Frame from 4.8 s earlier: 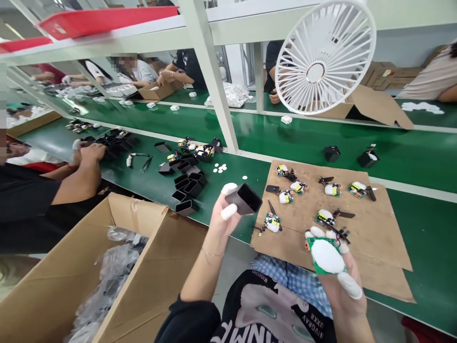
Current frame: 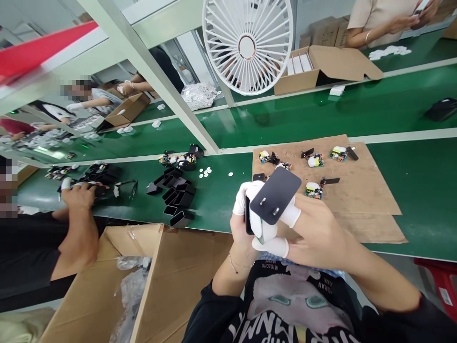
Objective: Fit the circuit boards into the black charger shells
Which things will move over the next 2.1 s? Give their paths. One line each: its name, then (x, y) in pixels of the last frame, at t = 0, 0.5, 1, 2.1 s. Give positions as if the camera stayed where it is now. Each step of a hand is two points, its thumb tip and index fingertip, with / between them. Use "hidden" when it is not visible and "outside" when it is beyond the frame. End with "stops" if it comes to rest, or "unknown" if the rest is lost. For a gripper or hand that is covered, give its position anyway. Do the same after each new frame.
black charger shell: hidden (251, 215) (253, 215) (226, 215)
right hand: (270, 223)/(276, 236) (265, 225)/(275, 234) (245, 236)/(248, 202) (238, 242)/(236, 205)

